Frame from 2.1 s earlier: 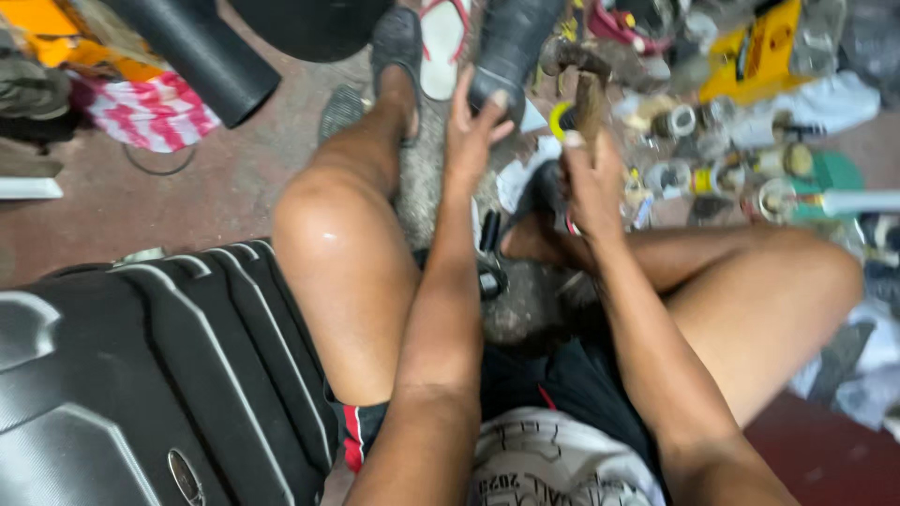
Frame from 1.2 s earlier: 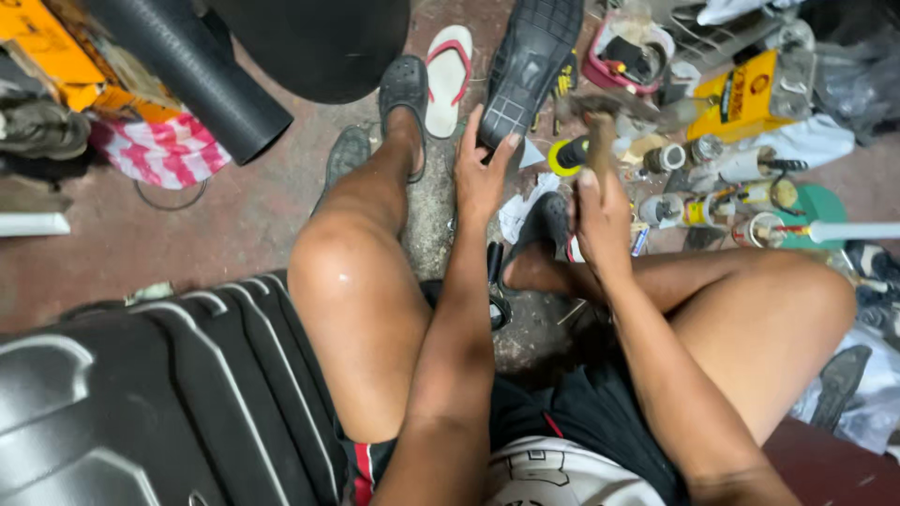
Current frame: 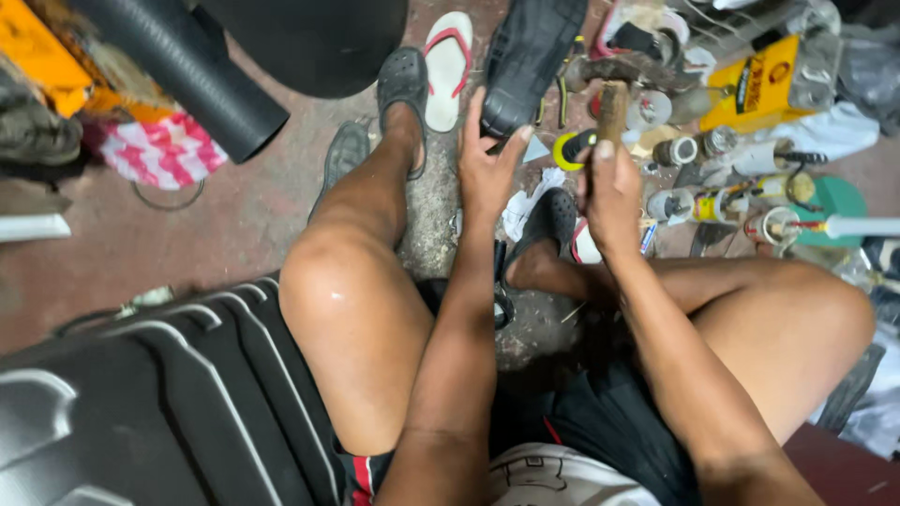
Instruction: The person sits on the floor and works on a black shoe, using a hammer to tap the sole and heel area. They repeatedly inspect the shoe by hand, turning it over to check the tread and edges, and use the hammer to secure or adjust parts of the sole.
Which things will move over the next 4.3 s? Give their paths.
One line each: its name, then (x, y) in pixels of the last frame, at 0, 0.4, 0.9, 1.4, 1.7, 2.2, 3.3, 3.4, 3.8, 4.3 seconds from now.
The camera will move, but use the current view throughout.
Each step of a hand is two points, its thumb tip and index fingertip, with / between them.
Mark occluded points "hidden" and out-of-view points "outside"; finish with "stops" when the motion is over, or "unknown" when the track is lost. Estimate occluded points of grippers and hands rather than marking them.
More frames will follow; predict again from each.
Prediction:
black leather shoe: (532, 59) (520, 61) (541, 47) (522, 85) (519, 108) (540, 83) (507, 67) (523, 71) (498, 50) (467, 152)
wooden-handled claw hammer: (610, 115) (528, 156) (517, 113) (549, 76) (548, 98) (626, 171) (785, 215) (808, 295) (786, 297) (762, 273)
metal cobbler's shoe last stand: hidden hidden hidden hidden hidden hidden (510, 147) (528, 154) (513, 149) hidden
left hand: (527, 133)/(477, 91) (513, 128)/(472, 86) (518, 137)/(494, 109) (528, 138)/(477, 103) (537, 144)/(482, 109) (497, 118)/(496, 103) (486, 156)/(475, 108) (502, 158)/(481, 100) (500, 133)/(489, 109) (513, 184)/(499, 165)
right hand: (602, 153)/(585, 170) (546, 198)/(561, 177) (530, 158)/(550, 153) (542, 125)/(544, 116) (560, 149)/(565, 148) (568, 186)/(573, 206) (703, 241)/(699, 283) (744, 308)/(735, 344) (716, 308)/(717, 345) (715, 287)/(702, 311)

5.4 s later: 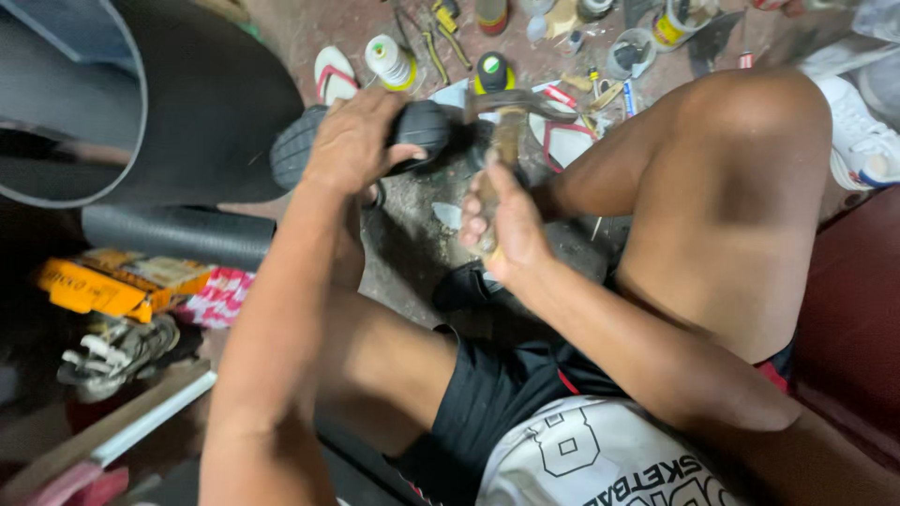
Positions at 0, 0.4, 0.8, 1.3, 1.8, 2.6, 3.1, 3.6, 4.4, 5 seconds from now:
black leather shoe: (360, 141) (357, 148) (359, 149) (348, 140) (358, 141) (356, 134) (360, 129) (358, 134) (358, 144) (358, 163)
wooden-handled claw hammer: (503, 148) (485, 164) (476, 181) (506, 178) (477, 177) (538, 160) (558, 143) (532, 153) (594, 47) (484, 115)
left hand: (419, 153)/(405, 94) (416, 159)/(399, 100) (412, 154)/(393, 94) (406, 154)/(386, 95) (410, 154)/(398, 91) (411, 138)/(395, 81) (416, 134)/(404, 84) (413, 126)/(402, 72) (419, 164)/(407, 105) (417, 179)/(400, 114)
right hand: (495, 155)/(481, 189) (475, 167)/(469, 203) (472, 182)/(452, 216) (513, 164)/(483, 189) (485, 170)/(467, 200) (488, 162)/(481, 173) (515, 150)/(502, 163) (475, 167)/(477, 178) (571, 38)/(550, 58) (487, 120)/(489, 155)

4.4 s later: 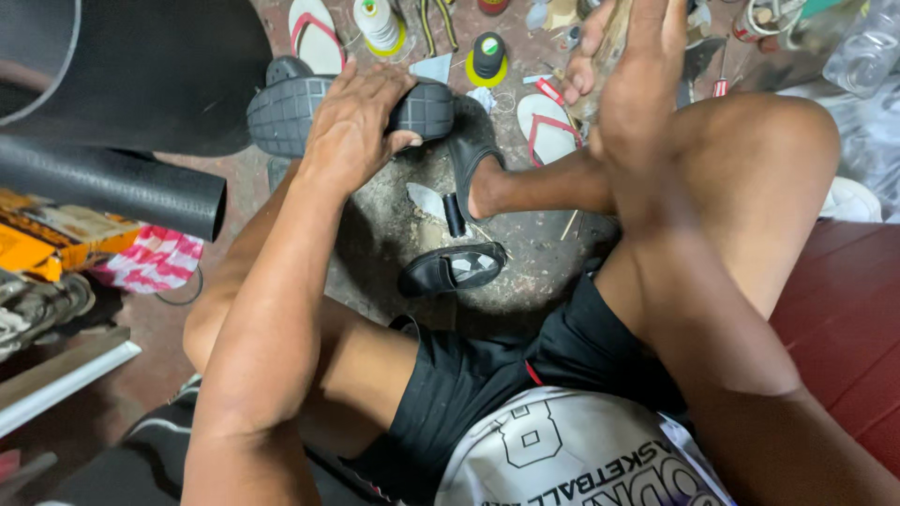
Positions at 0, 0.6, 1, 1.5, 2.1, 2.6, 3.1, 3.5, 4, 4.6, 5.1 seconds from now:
black leather shoe: (349, 115) (347, 137) (356, 131) (344, 124) (336, 126) (303, 114) (188, 93) (499, 140) (544, 123) (559, 122) (561, 142)
wooden-handled claw hammer: (613, 42) (485, 99) (493, 84) (561, 74) (501, 96) outside (737, 212) (643, 253) (562, 288) stops
left hand: (415, 145)/(408, 78) (412, 162)/(400, 88) (416, 167)/(391, 67) (419, 152)/(386, 83) (429, 153)/(403, 69) (316, 54)/(272, 32) (212, 94)/(77, 22) (551, 196)/(460, 90) (559, 203)/(512, 44) (575, 214)/(536, 87) (575, 230)/(518, 90)
right hand: (597, 29)/(569, 48) (491, 106)/(488, 143) (501, 76)/(487, 93) (556, 63)/(528, 86) (503, 94)/(488, 129) (865, 167)/(825, 174) (682, 172)/(687, 177) (702, 118)/(659, 92) (553, 70)/(539, 110) (613, 69)/(565, 114) (641, 78)/(560, 59)

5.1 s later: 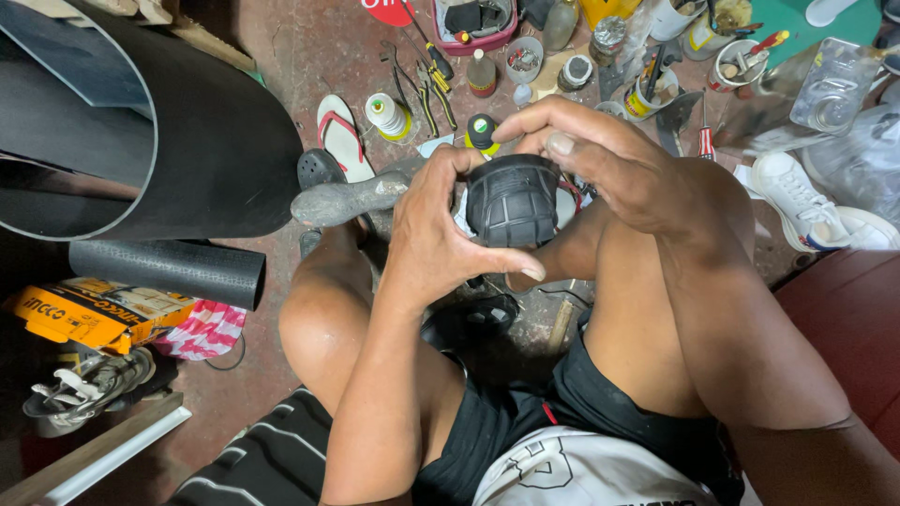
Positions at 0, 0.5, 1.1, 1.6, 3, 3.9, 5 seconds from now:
black leather shoe: (512, 200) (505, 205) (497, 183) (452, 198) (412, 205) (417, 83) (464, 146)
left hand: (539, 270)/(475, 161) (456, 166)/(480, 145) (456, 170)/(478, 154) (361, 199)/(436, 195) (320, 249)/(399, 203) (441, 157)/(436, 117) (455, 220)/(439, 198)
right hand: (555, 149)/(502, 137) (552, 162)/(498, 117) (514, 219)/(482, 119) (464, 278)/(453, 163) (452, 267)/(450, 148) (456, 207)/(492, 95) (465, 222)/(486, 96)

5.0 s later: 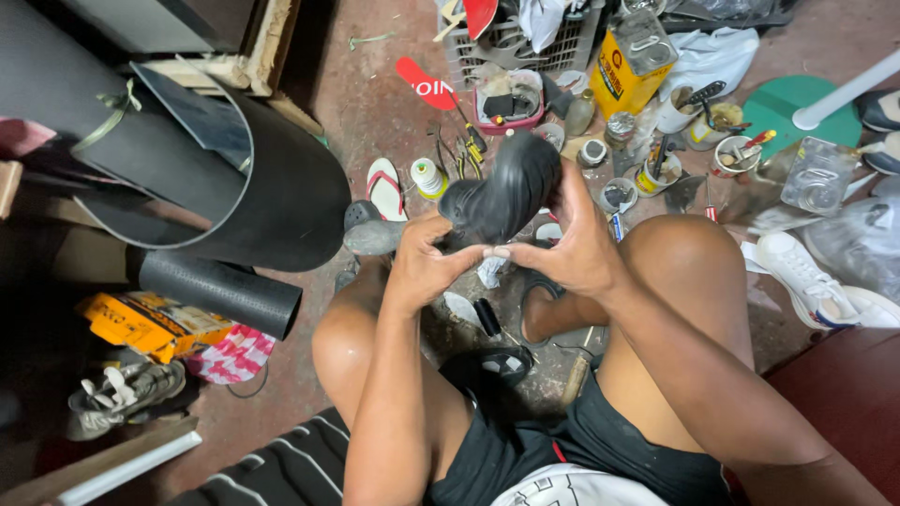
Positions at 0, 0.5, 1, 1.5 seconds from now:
black leather shoe: (506, 190) (468, 220) (474, 224) (467, 233)
left hand: (489, 253)/(477, 232) (415, 190)/(443, 192) (434, 213)/(447, 201) (422, 215)/(434, 225)
right hand: (500, 250)/(531, 151) (480, 254)/(503, 206) (489, 245)/(513, 209) (495, 250)/(513, 230)

